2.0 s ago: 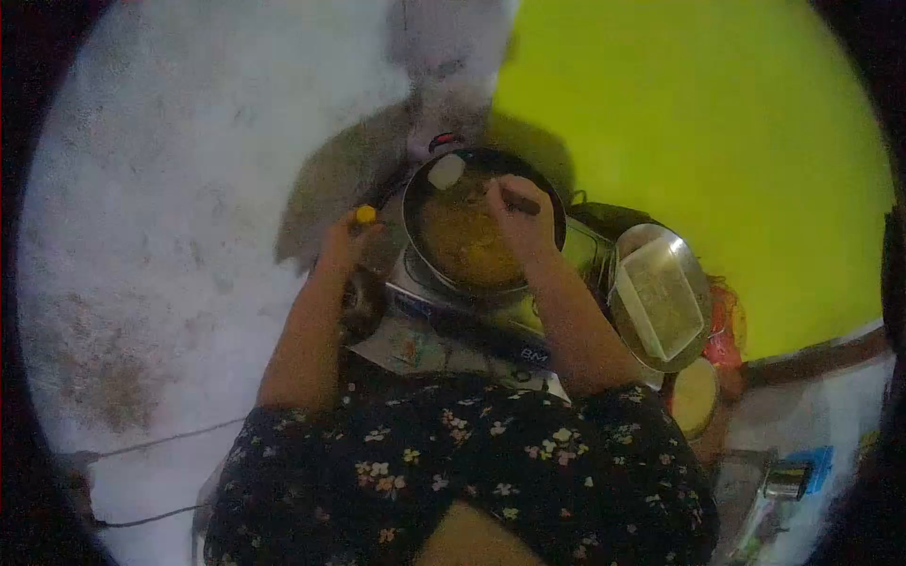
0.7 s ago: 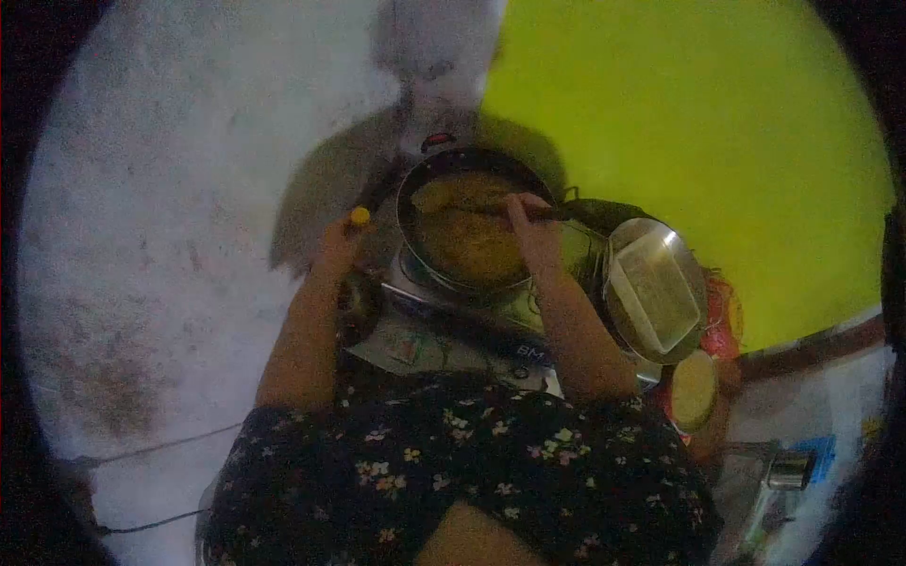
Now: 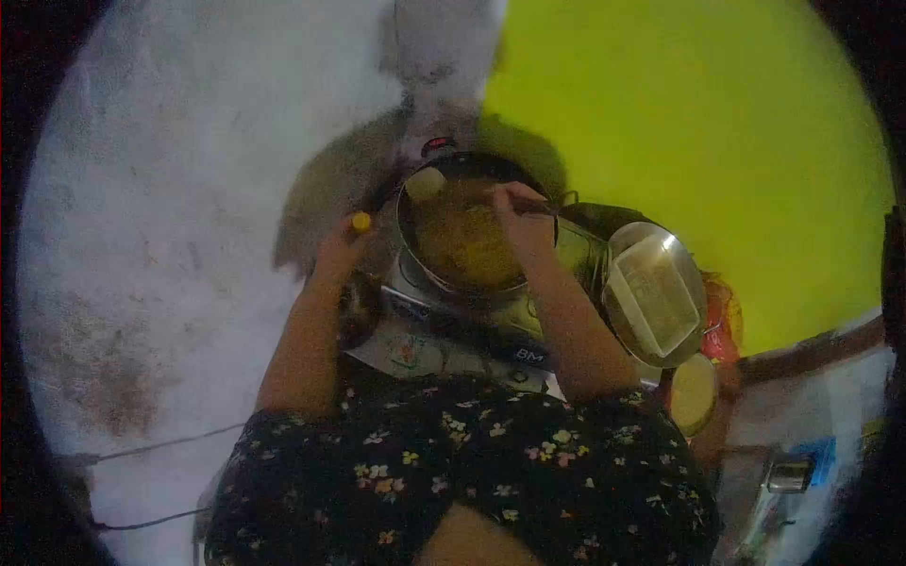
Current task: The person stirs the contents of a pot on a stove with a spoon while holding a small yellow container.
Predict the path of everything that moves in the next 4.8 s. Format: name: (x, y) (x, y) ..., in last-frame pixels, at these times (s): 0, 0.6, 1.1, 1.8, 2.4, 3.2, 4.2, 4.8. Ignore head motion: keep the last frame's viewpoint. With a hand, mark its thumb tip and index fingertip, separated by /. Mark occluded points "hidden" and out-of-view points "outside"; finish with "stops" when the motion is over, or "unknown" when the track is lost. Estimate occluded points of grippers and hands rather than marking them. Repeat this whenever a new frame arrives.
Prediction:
ladle with dark wooden handle: (478, 197) (492, 221) (503, 236) (509, 227) (539, 239) (481, 244) (479, 255) (479, 240)
right hand: (496, 192)/(493, 199) (500, 217)/(502, 222) (511, 232)/(508, 235) (534, 222)/(525, 224) (588, 244)/(577, 245) (505, 246)/(507, 251) (494, 253)/(494, 257) (509, 241)/(508, 246)

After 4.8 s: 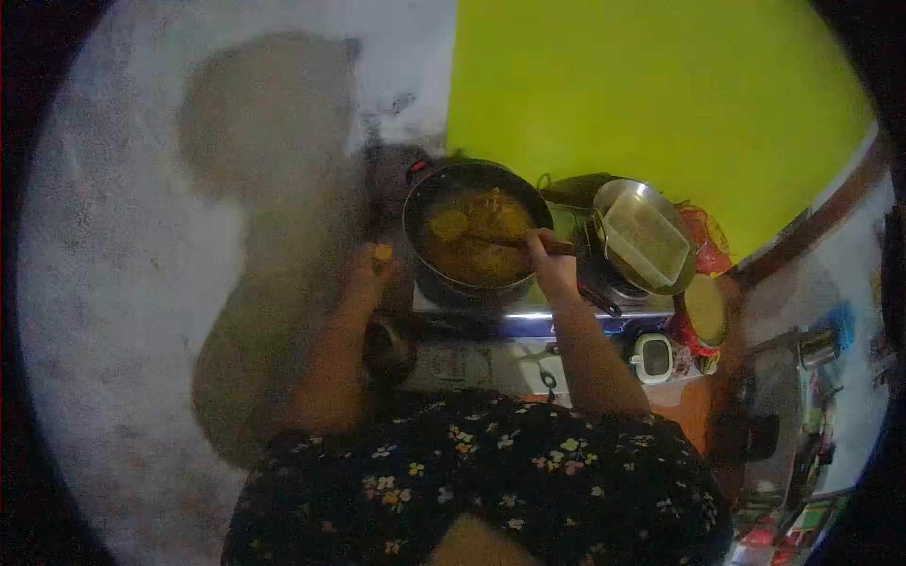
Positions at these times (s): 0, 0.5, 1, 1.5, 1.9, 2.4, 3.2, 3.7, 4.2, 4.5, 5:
ladle with dark wooden handle: (503, 239) (543, 216) (487, 246) (496, 247) (537, 225) (550, 228) (505, 236) (486, 249) (486, 251) (509, 245) (545, 216)
right hand: (530, 232)/(527, 236) (585, 213)/(565, 220) (498, 244)/(499, 247) (511, 243)/(510, 245) (570, 222)/(559, 225) (556, 246)/(556, 238) (518, 258)/(516, 247) (501, 277)/(491, 252) (498, 285)/(493, 272) (521, 275)/(510, 259) (555, 249)/(547, 227)

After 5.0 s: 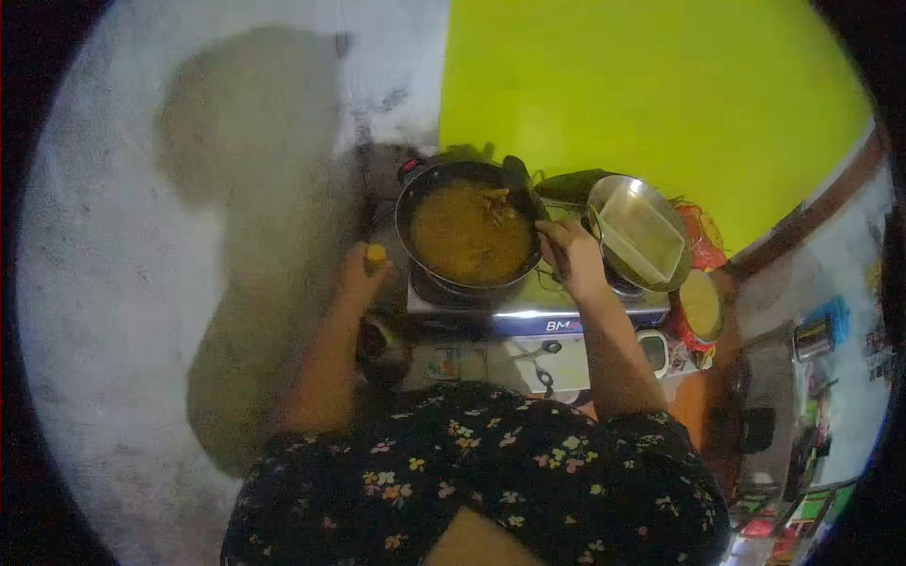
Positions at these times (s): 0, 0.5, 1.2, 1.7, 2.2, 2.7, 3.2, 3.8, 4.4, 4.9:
ladle with dark wooden handle: (538, 215) (523, 244) (507, 236) (554, 230) (535, 257) (520, 256) (518, 282) (559, 230) (533, 247) (529, 248)
right hand: (549, 249)/(540, 227) (531, 253)/(531, 244) (523, 264)/(516, 249) (563, 256)/(557, 243) (549, 256)/(543, 252) (541, 273)/(534, 262) (533, 295)/(528, 284) (568, 249)/(563, 236) (547, 239)/(540, 241) (550, 256)/(544, 252)

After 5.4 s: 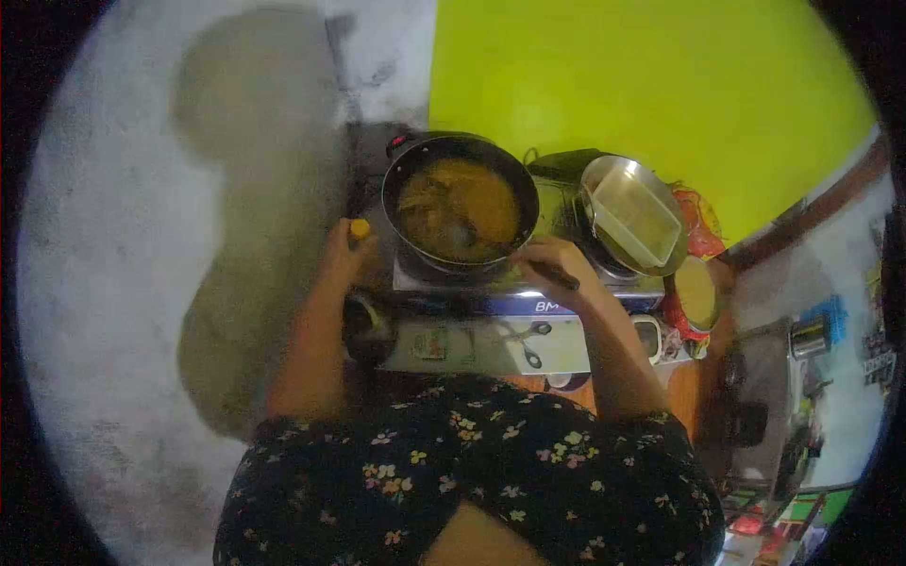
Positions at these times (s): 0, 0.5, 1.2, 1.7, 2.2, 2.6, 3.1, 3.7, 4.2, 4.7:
ladle with dark wooden handle: (510, 255) (519, 243) (560, 193) (547, 194) (542, 192) (543, 191) (540, 189) (516, 213) (499, 216) (479, 216)
left hand: (375, 240)/(354, 224) (373, 240)/(349, 226) (372, 245)/(349, 220) (387, 252)/(383, 243) (353, 204)/(326, 180) (357, 194)/(340, 184) (374, 210)/(346, 196) (382, 219)/(349, 183) (369, 217)/(336, 187) (369, 219)/(341, 185)
right hand: (526, 269)/(519, 261) (534, 267)/(526, 257) (576, 221)/(570, 206) (560, 218)/(551, 202) (551, 228)/(549, 196) (557, 236)/(551, 198) (554, 216)/(549, 197) (525, 222)/(524, 216) (517, 250)/(508, 230) (513, 267)/(495, 246)

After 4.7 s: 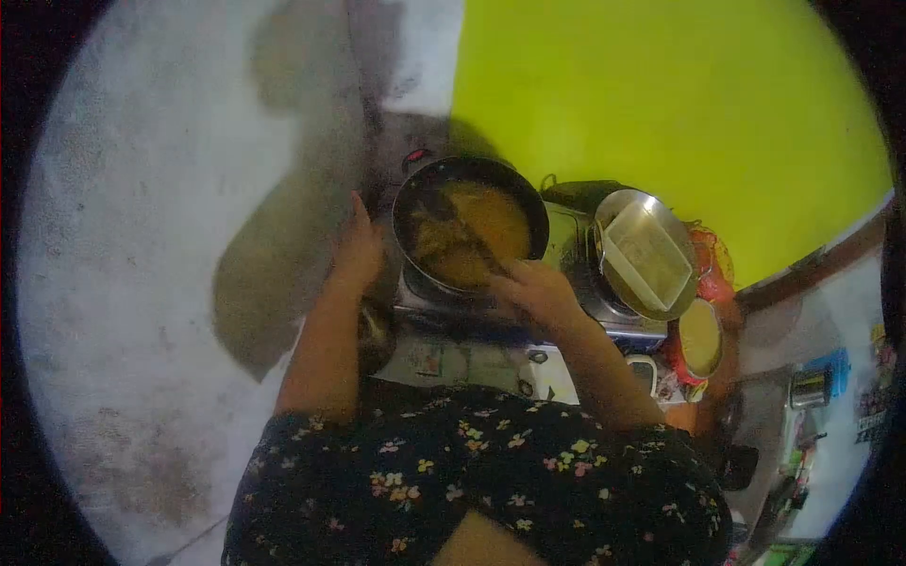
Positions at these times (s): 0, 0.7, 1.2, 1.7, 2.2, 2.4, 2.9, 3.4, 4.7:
ladle with dark wooden handle: (481, 248) (482, 276) (516, 261) (556, 225) (544, 234) (519, 224) (508, 229) (506, 246) (538, 252)
left hand: (378, 233)/(353, 197) (377, 237)/(350, 200) (374, 246)/(361, 207) (378, 240)/(357, 204) (373, 238)/(365, 210) (375, 241)/(365, 208) (376, 244)/(362, 205) (374, 246)/(362, 206) (375, 244)/(372, 220)
right hand: (510, 302)/(493, 280) (499, 292)/(494, 283) (532, 278)/(530, 271) (574, 246)/(573, 240) (548, 247)/(547, 232) (527, 240)/(528, 228) (528, 229)/(523, 224) (524, 258)/(520, 246) (540, 268)/(538, 248)

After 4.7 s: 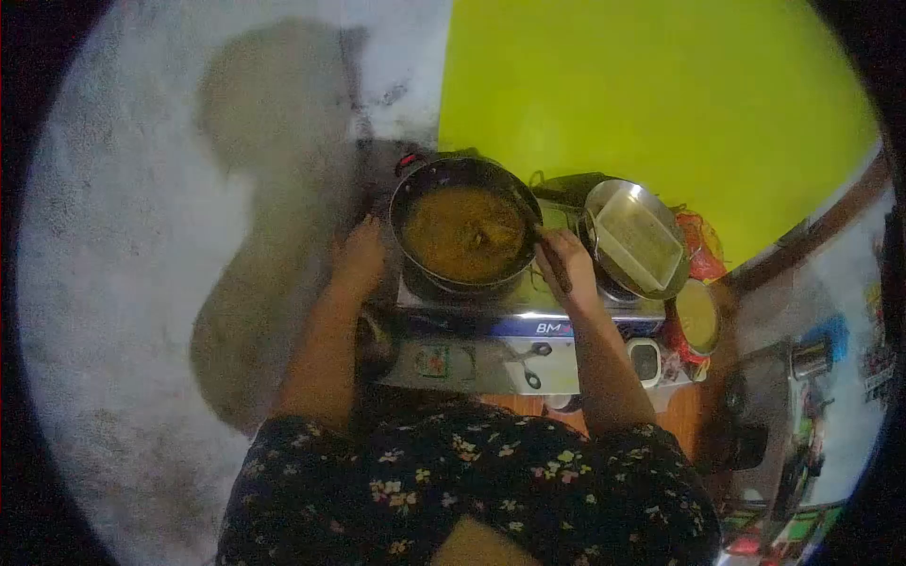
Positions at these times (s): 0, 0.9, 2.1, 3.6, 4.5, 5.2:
ladle with dark wooden handle: (539, 235) (506, 239) (489, 235) (494, 236) (487, 253) (541, 233)
right hand: (543, 250)/(539, 230) (513, 250)/(517, 239) (505, 271)/(502, 249) (509, 267)/(503, 247) (502, 287)/(493, 269) (548, 260)/(542, 242)

